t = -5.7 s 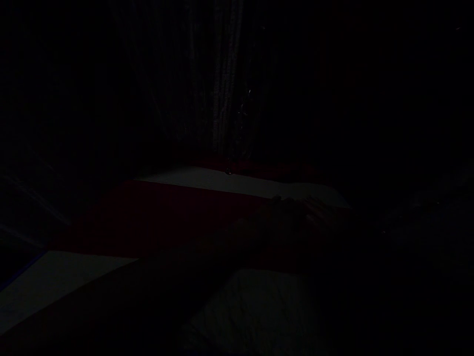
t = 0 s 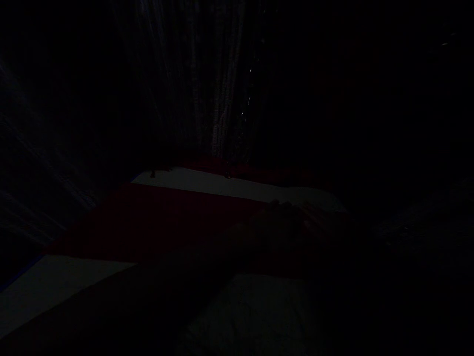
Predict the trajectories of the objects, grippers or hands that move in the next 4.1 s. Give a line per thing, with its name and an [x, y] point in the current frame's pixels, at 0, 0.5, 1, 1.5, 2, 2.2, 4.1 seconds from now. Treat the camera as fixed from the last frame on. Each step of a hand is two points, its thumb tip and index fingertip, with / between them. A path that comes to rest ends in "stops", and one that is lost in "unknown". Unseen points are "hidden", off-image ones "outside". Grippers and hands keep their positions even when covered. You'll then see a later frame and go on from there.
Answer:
left hand: [309, 242]/[304, 217] [307, 242]/[304, 217] [305, 243]/[302, 218] [277, 226]/[272, 204] [254, 217]/[250, 199] [254, 222]/[249, 198] unknown

